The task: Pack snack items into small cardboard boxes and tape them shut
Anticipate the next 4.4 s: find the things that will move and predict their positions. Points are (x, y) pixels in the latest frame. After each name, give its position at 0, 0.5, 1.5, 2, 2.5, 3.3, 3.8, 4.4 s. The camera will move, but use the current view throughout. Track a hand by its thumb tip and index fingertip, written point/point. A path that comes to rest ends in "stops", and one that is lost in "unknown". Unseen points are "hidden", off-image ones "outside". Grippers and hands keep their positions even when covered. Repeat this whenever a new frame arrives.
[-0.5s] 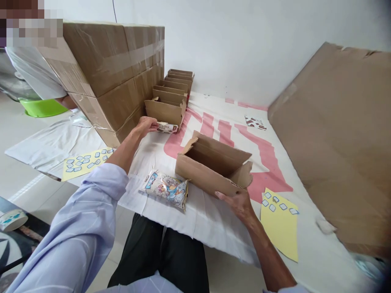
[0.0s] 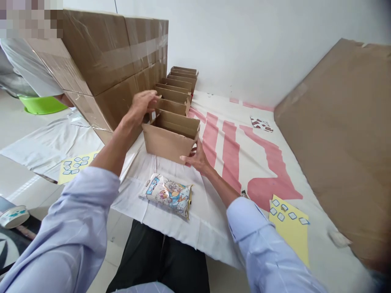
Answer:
small open cardboard box: (172, 137) (160, 122) stops
colorful cartoon snack packet: (167, 195) (167, 195) (163, 177) (161, 148) (162, 141) (162, 141) (157, 142) (157, 142)
left hand: (156, 96)/(156, 96) (166, 145)/(163, 124) (155, 178)/(160, 167) (163, 156)/(156, 147) (167, 148)/(156, 140) (160, 155)/(156, 144) (79, 195)/(73, 198) (75, 185)/(74, 192)
right hand: (178, 156)/(192, 135) (173, 149)/(180, 134) (173, 168)/(176, 168) (176, 160)/(178, 150) (183, 173)/(179, 170) (183, 173)/(179, 172) (136, 161)/(132, 161) (95, 139)/(95, 135)

